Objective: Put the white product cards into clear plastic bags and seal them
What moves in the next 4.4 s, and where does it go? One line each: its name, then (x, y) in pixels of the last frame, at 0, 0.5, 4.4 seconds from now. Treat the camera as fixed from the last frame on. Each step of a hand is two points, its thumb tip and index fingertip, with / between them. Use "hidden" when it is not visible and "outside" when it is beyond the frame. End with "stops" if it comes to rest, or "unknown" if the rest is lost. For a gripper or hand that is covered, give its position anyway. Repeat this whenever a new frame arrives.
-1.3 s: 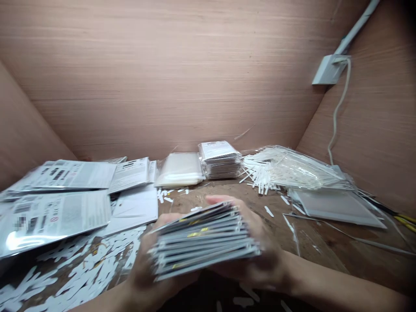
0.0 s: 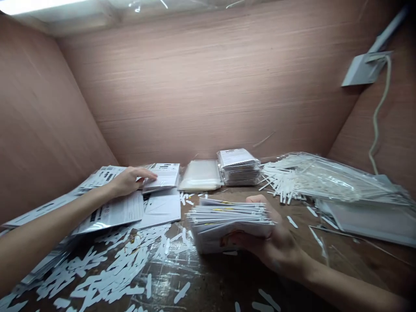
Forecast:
stack of white product cards: (231, 225) (229, 236) (245, 234)
left hand: (149, 183)/(156, 180) (192, 280)/(193, 186) unknown
right hand: (234, 237)/(243, 214) (238, 251)/(238, 227) (273, 180)/(245, 207)

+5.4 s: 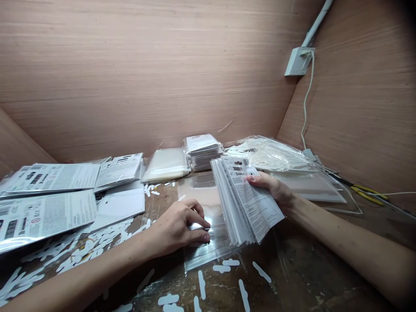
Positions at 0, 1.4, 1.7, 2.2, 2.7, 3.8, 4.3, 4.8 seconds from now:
stack of white product cards: (246, 201) (289, 269) (290, 261) (283, 270) hidden (269, 267) (269, 269) (263, 228)
left hand: (212, 241)/(212, 231) (203, 249)/(206, 243) (207, 231)/(205, 227) (203, 230)/(206, 237) (206, 234)/(208, 243) (212, 239)/(213, 245) (206, 226)/(210, 226) (205, 236)/(207, 241)
right hand: (246, 178)/(243, 182) (290, 256)/(228, 221) (288, 248)/(226, 199) (303, 263)/(232, 231) unknown

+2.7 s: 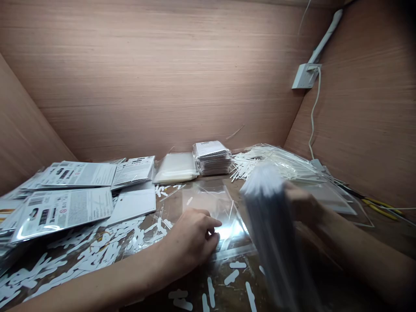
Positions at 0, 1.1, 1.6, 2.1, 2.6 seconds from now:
stack of white product cards: hidden (277, 268) (277, 271) (271, 231) (258, 230)
clear plastic bag: (214, 218) (208, 221) (210, 221) (211, 227) (208, 224)
left hand: (215, 234)/(217, 243) (221, 239)/(222, 245) (216, 225)/(220, 226) (215, 235)/(217, 240) (207, 223)/(210, 224)

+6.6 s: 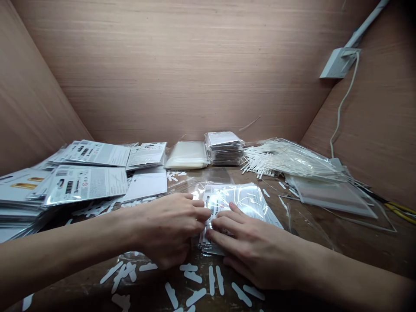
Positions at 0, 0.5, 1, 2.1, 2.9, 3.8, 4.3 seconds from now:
stack of white product cards: (240, 212) (237, 210) (235, 207) (223, 199) (227, 208) (229, 213) (223, 205)
clear plastic bag: (228, 208) (226, 208) (223, 205) (213, 200) (220, 206) (226, 211) (217, 204)
left hand: (188, 244)/(196, 242) (195, 232)/(189, 239) (193, 230)/(205, 230) (202, 236)/(212, 228) (218, 255)/(209, 191) (217, 209)/(215, 176) (199, 240)/(214, 241)
right hand: (227, 258)/(209, 242) (219, 250)/(210, 241) (219, 239)/(211, 235) (227, 212)/(228, 210) unknown

